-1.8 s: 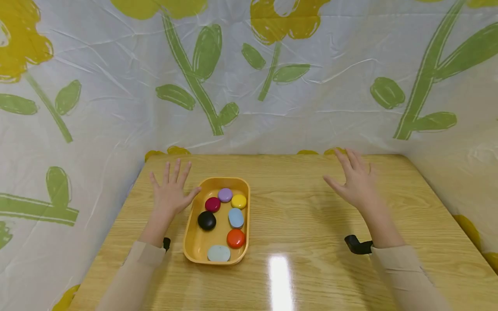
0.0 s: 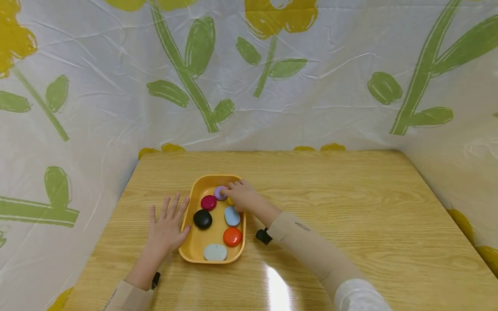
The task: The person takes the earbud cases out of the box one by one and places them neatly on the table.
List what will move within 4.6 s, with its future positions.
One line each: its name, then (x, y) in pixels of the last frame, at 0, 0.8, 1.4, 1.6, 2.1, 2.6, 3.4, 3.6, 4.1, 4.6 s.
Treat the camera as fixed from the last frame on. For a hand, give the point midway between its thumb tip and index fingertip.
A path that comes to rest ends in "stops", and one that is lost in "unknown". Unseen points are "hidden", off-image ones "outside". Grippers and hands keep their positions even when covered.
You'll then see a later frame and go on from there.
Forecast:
yellow round earbud case: (231, 200) (228, 199) (253, 179) (264, 179) (271, 189) stops
right hand: (237, 200) (233, 201) (255, 183) (266, 183) (276, 192) (275, 196) (251, 187) (238, 200) (231, 238) (232, 245)

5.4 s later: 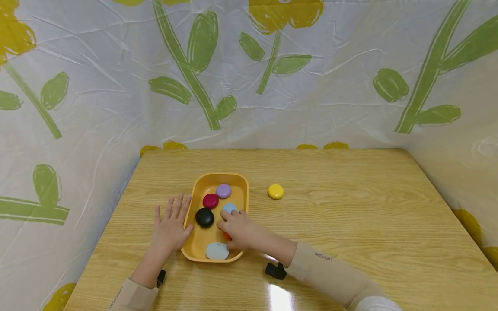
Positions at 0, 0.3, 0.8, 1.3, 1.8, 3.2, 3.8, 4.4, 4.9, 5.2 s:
orange-red round earbud case: (227, 236) (240, 207) (283, 183) (295, 191) stops
lavender round earbud case: (223, 191) (223, 191) (223, 191) (223, 191) (223, 191) (221, 193) (220, 194) (227, 181) (276, 164) (300, 170)
right hand: (232, 236) (243, 210) (285, 186) (298, 195) (296, 194) (227, 193) (226, 193) (232, 184) (279, 166) (303, 171)

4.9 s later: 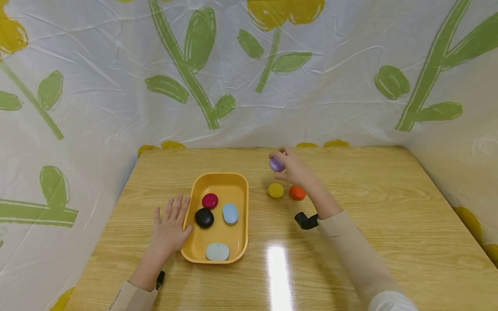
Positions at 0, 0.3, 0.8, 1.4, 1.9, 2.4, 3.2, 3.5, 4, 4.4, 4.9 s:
lavender round earbud case: (276, 164) (300, 170) (318, 186) (318, 193) stops
magenta round earbud case: (210, 200) (210, 200) (210, 200) (210, 200) (210, 200) (210, 200) (206, 202) (206, 200) (209, 197) (216, 192) (262, 171)
right hand: (279, 166) (303, 171) (322, 187) (321, 193) (293, 174) (244, 178) (211, 205) (212, 209) (213, 207) (220, 198) (264, 175)

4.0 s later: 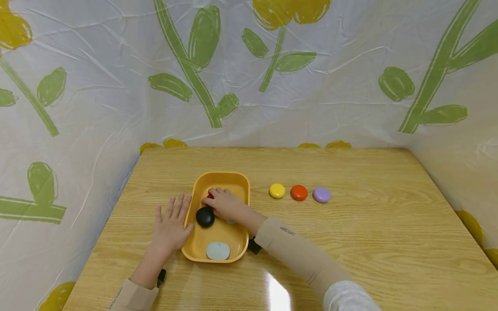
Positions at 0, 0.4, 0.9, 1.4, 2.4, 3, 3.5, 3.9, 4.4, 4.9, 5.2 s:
magenta round earbud case: (210, 196) (218, 191) (265, 171) (325, 172) (344, 197) stops
pale gray-blue oval earbud case: (218, 251) (218, 251) (218, 251) (218, 251) (218, 251) (218, 251) (218, 251) (218, 251) (216, 250) (217, 246) (227, 224)
right hand: (214, 206) (222, 197) (266, 175) (326, 173) (347, 197) (293, 172) (228, 218) (217, 255) (219, 255) (222, 251) (234, 228)

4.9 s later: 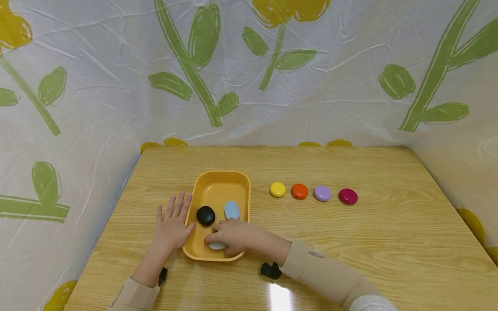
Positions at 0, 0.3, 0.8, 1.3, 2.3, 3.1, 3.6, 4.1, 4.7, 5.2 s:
pale gray-blue oval earbud case: (218, 244) (228, 223) (271, 199) (277, 208) hidden (279, 207) stops
light blue oval earbud case: (232, 210) (232, 210) (232, 210) (232, 210) (232, 210) (228, 211) (228, 210) (228, 209) (253, 192) (297, 195)
right hand: (223, 249) (234, 226) (274, 204) (282, 211) (248, 199) (228, 206) (231, 211) (230, 208) (255, 198) (297, 202)

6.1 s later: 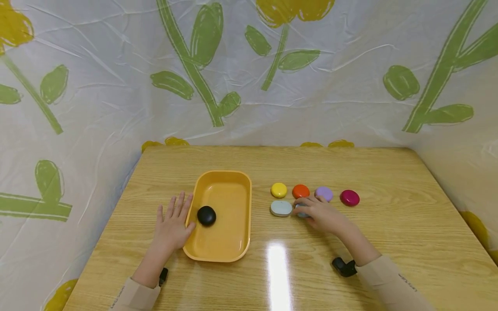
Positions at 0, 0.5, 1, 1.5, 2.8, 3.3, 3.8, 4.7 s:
black round earbud case: (206, 216) (206, 216) (206, 216) (206, 216) (215, 210) (259, 183) (310, 187) (329, 211)
right hand: (307, 218) (299, 204) (249, 196) (220, 213) (220, 212) (263, 184) (315, 188) (338, 214)

